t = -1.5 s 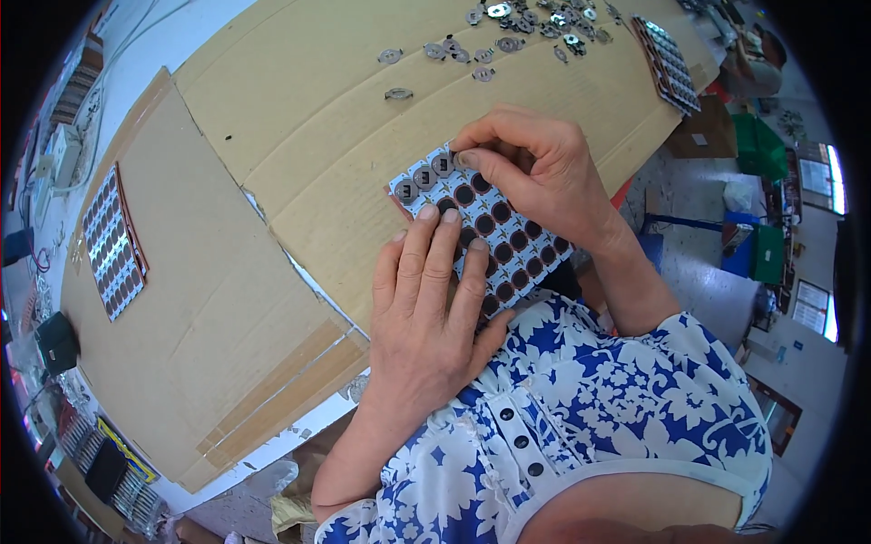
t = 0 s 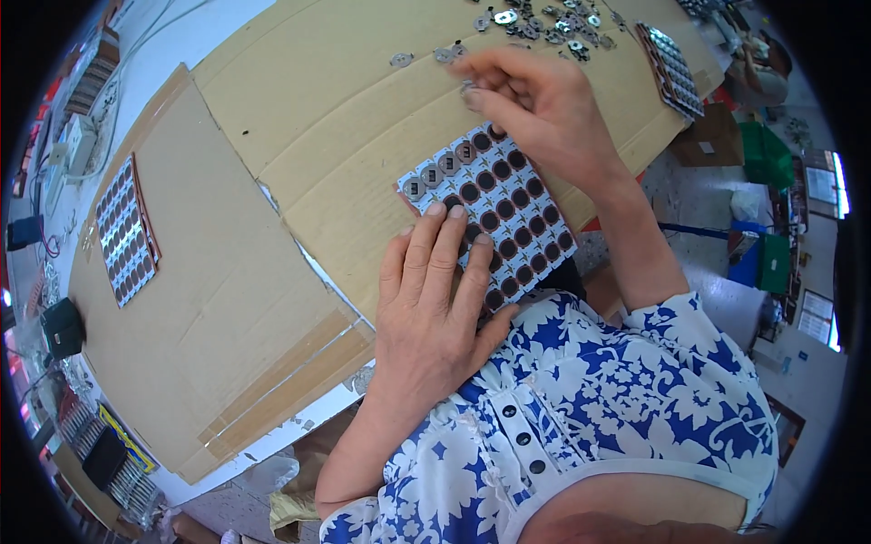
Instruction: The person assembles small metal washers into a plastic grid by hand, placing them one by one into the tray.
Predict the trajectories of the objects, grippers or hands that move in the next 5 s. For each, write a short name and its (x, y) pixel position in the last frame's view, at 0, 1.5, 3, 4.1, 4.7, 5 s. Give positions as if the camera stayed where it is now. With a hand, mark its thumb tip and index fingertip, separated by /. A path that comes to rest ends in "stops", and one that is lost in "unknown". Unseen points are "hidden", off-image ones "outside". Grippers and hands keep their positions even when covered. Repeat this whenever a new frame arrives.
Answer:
metal washer: (468, 90) (476, 135) stops
metal washer: (491, 78) (491, 78) (497, 131) (490, 126) stops
metal washer: (492, 60) (492, 60) (492, 60) (489, 78) (434, 212) (434, 210)
left hand: (505, 311)/(484, 241) (490, 307)/(476, 241) (504, 309)/(481, 243) (500, 302)/(479, 233) (500, 302)/(493, 253) (501, 302)/(492, 261)
right hand: (470, 103)/(453, 88) (495, 109)/(496, 94) (502, 138)/(501, 128) (508, 79)/(502, 71) (438, 202)/(448, 191) (444, 202)/(441, 195)

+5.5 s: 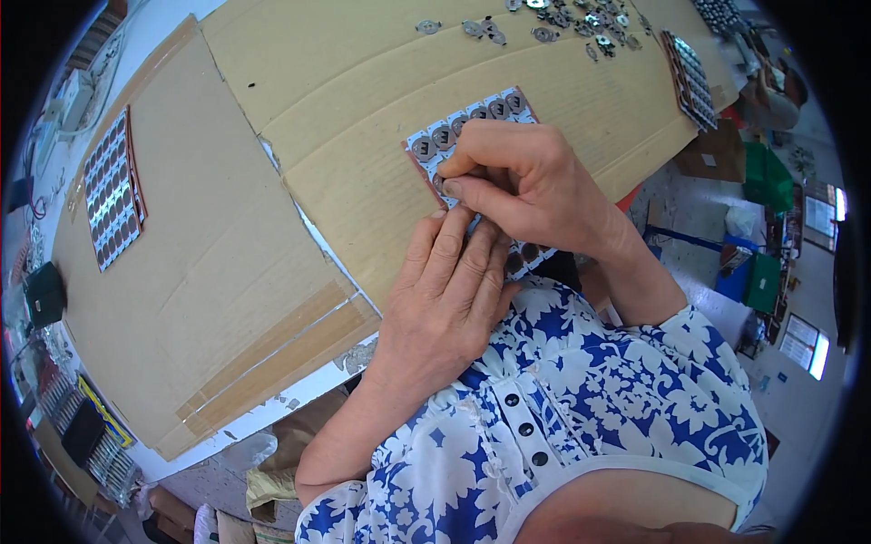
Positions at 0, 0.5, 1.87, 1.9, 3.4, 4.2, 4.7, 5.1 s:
metal washer: (493, 31) (460, 47) (461, 170) stops
metal washer: (472, 29) (472, 29) (472, 29) (472, 29) (485, 130) (477, 164) stops
right hand: (459, 182)/(459, 175) (484, 54)/(470, 34) (472, 165)/(476, 162) (473, 166)/(478, 163) (490, 125)/(474, 115) (489, 165)/(492, 158) (524, 217)/(522, 200) (518, 215)/(517, 200)

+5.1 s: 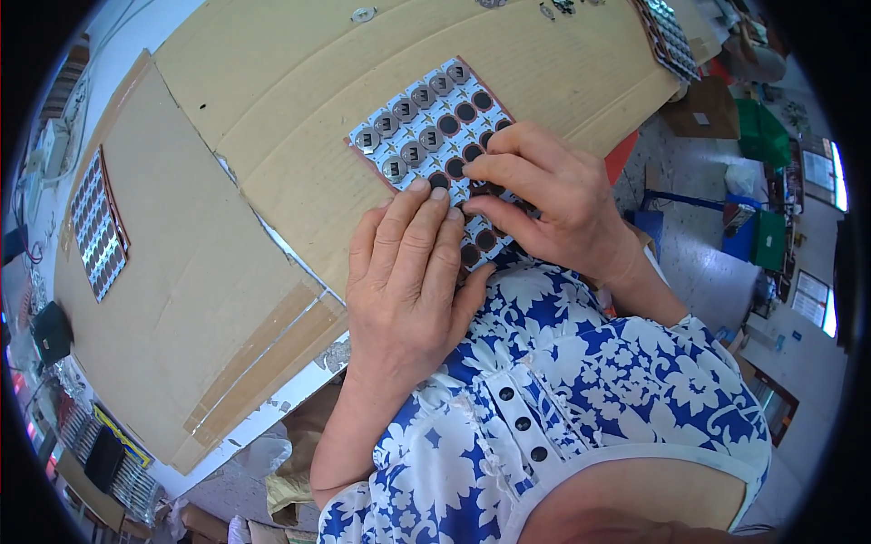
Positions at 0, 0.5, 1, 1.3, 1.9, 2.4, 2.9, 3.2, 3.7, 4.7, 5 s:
metal washer: (476, 190) (462, 124) (449, 126) (444, 126) (444, 120) stops
metal washer: (363, 14) (363, 14) (363, 14) (363, 14) (363, 14) (356, 9) (452, 66) (463, 102) (465, 101) (460, 110) (462, 109)
right hand: (486, 189)/(480, 172) (471, 124)/(466, 115) (464, 118)/(458, 110) (460, 123)/(460, 119) (461, 133)/(452, 118) (359, 10)/(366, 5) (448, 58)/(441, 58) (477, 99)/(465, 99) (474, 96)/(468, 89) (478, 111)/(478, 102) (470, 111)/(482, 107)

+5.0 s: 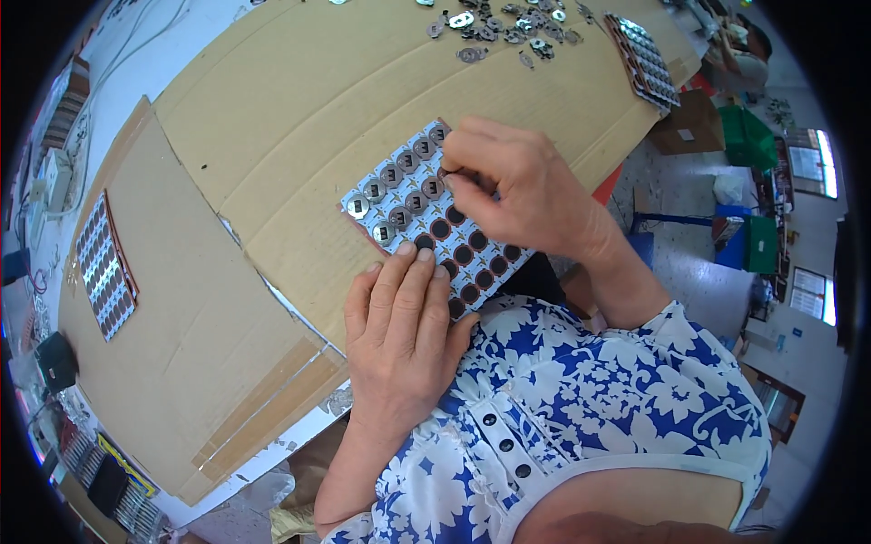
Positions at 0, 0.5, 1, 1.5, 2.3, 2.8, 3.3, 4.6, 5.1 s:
blue-white grid tray with round holes: (440, 220) (434, 219) (434, 220) (434, 221) (431, 220) (418, 204) stops
metal washer: (448, 174) (421, 156) stops
metal washer: (437, 27) (420, 44) (468, 154) (451, 159) (452, 160) (435, 141) stops
metal washer: (471, 54) (471, 54) (471, 54) (471, 54) (471, 54) (465, 82) (467, 105) (385, 247) (394, 241)
left hand: (463, 319)/(442, 272) (459, 317)/(434, 270) (459, 319)/(435, 269) (459, 320)/(435, 271) (459, 319)/(433, 271) (445, 301)/(419, 256) (438, 310)/(432, 285) (453, 324)/(444, 293) (440, 310)/(438, 284)
right hand: (456, 175)/(466, 170) (424, 42)/(419, 32) (472, 154)/(448, 147) (450, 160)/(422, 142) (464, 164)/(462, 160) (474, 79)/(468, 66) (479, 91)/(462, 77) (407, 238)/(396, 232) (428, 178)/(421, 170)

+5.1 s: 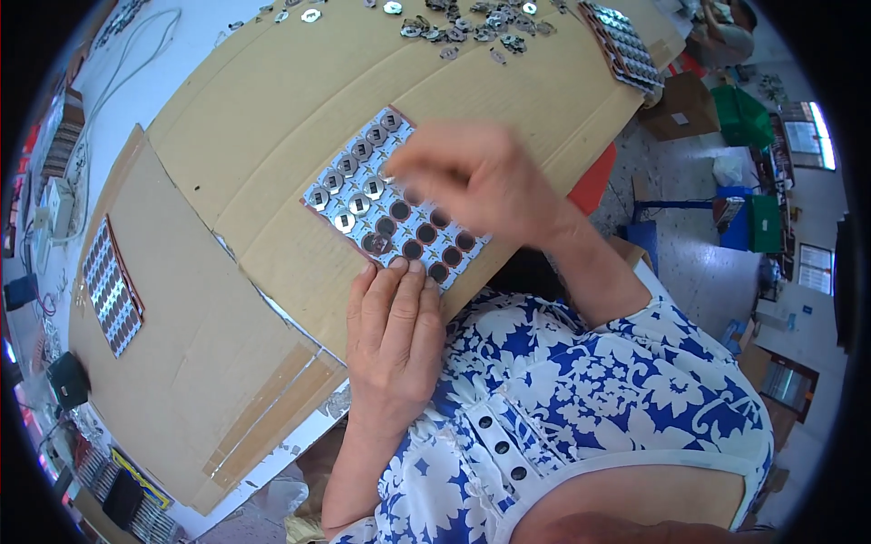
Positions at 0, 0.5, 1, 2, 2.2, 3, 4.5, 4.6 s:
metal washer: (449, 53) (435, 126) (401, 242) hidden hidden hidden (391, 217) (393, 221)
left hand: (432, 309)/(427, 283) (437, 308)/(432, 281) (428, 313)/(411, 282) (428, 316)/(425, 302) (406, 319)/(394, 304) (332, 251)/(332, 242) (393, 289)/(386, 248) (397, 288)/(388, 245)
right hand: (408, 180)/(401, 174) (439, 109)/(428, 102) (405, 225)/(388, 219) (393, 229)/(387, 224) (387, 236)/(380, 226) (399, 236)/(386, 229) (407, 213)/(402, 205) (410, 215)/(403, 209)

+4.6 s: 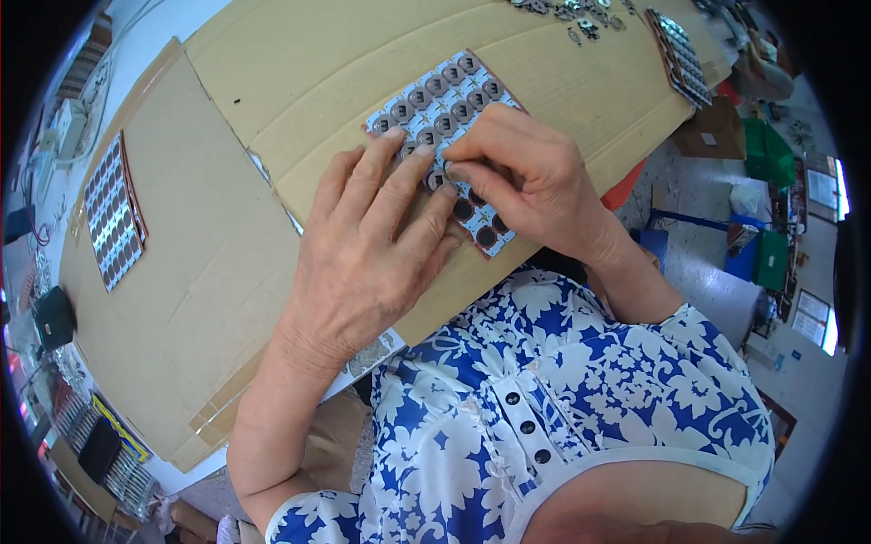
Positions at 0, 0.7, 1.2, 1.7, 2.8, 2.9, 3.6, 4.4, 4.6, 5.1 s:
blue-white grid tray with round holes: (463, 150) (451, 116) (441, 127) (444, 134) (429, 144) stops
metal washer: (452, 169) (422, 155) stops
metal washer: hidden hidden hidden outside (436, 147) stops
left hand: (439, 242)/(442, 193) (424, 211)/(422, 160) (436, 224)/(411, 160) (440, 236)/(424, 159) (428, 243)/(422, 183) (428, 243)/(422, 183) (436, 248)/(424, 185) stops
right hand: (468, 167)/(464, 158) (518, 6)/outside (473, 17)/(479, 7) outside (453, 147)/(447, 137) (448, 145)/(445, 136) (451, 145)/(447, 135) (446, 153)/(441, 139) (453, 152)/(448, 135) (446, 153)/(434, 127)

